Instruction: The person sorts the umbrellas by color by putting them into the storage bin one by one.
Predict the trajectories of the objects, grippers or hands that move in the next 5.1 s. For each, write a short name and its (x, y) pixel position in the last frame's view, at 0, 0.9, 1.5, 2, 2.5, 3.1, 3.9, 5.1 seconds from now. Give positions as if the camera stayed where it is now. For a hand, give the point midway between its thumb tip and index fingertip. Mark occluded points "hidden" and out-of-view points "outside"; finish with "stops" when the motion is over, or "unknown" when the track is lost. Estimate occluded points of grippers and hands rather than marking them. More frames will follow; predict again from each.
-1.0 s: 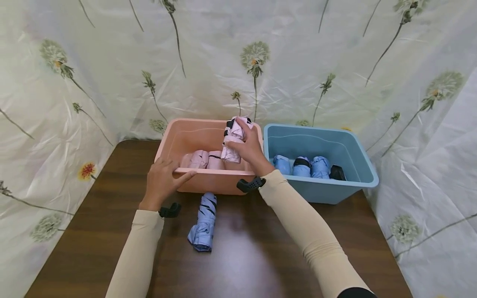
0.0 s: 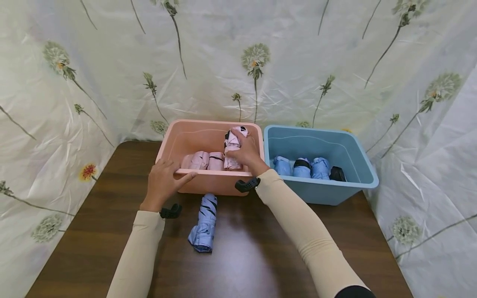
pink folded umbrella: (235, 148) (235, 151) (236, 153) (232, 160) (242, 163) stops
right hand: (239, 141) (240, 145) (240, 147) (241, 147) (242, 145) (242, 141) (240, 141) (227, 170)

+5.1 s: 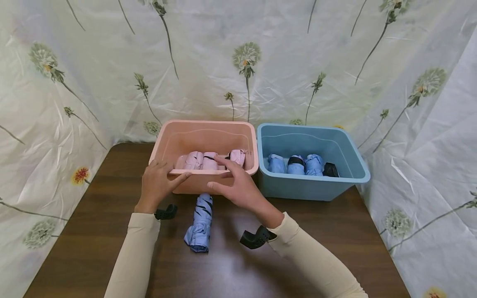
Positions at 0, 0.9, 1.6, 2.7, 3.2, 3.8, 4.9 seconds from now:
blue folded umbrella: (200, 223) (200, 223) (201, 223) (201, 223) (203, 224) (211, 224) (236, 221)
right hand: (221, 169) (212, 199) (208, 204) (203, 208) (205, 209) (213, 210) (237, 205)

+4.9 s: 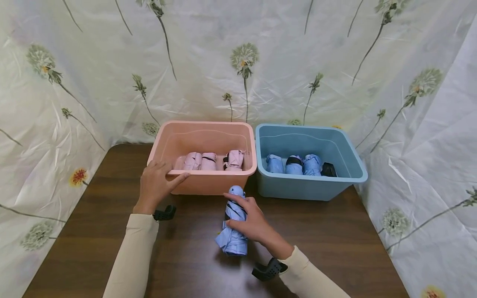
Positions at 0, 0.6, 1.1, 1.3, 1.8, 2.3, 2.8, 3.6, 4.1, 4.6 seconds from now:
blue folded umbrella: (235, 222) (253, 218) (277, 198) (285, 187) (292, 164) (288, 146) (280, 147) (273, 155) (266, 163) (266, 163)
right hand: (235, 205) (252, 201) (277, 180) (285, 169) (293, 147) (290, 130) (284, 133) (281, 141) (284, 138) (285, 136)

